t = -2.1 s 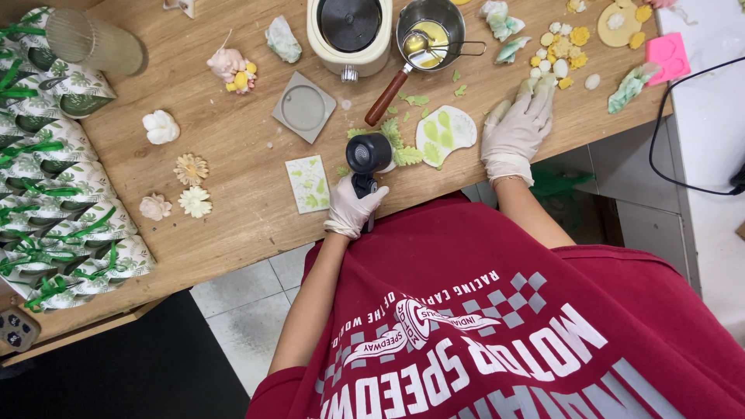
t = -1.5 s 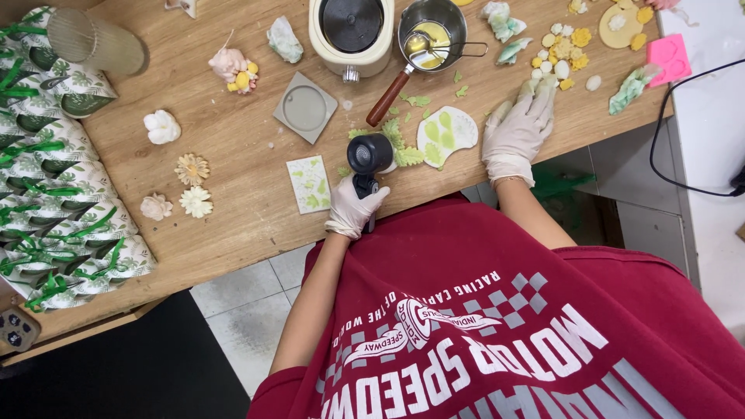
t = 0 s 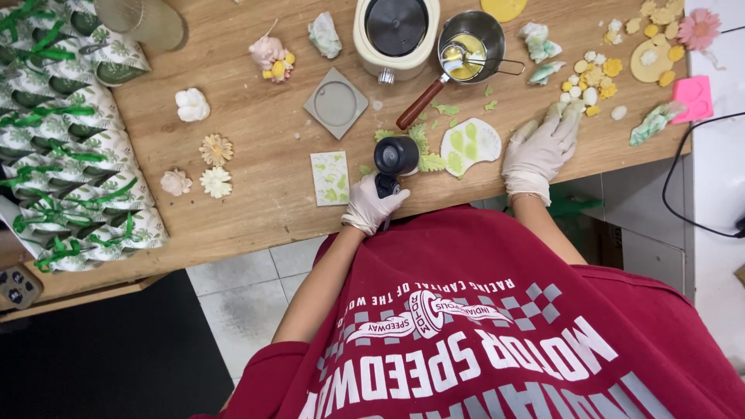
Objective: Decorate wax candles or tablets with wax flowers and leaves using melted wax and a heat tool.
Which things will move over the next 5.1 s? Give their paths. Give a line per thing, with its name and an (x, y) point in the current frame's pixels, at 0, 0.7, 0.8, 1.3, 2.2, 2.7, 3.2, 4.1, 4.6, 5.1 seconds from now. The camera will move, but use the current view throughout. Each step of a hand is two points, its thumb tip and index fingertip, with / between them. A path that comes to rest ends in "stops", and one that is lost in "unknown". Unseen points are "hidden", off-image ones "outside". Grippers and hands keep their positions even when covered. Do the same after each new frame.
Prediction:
black handheld heat tool: (393, 164) (394, 164) (394, 165) (394, 165) (394, 164) (394, 163) (395, 164) (376, 177) (387, 183) (385, 178)
left hand: (407, 191)/(391, 183) (407, 192)/(392, 183) (407, 192)/(393, 184) (408, 194)/(392, 184) (408, 193)/(393, 184) (409, 193)/(393, 185) (410, 191)/(394, 186) (393, 205)/(379, 204) (399, 207)/(385, 204) (399, 207)/(385, 203)

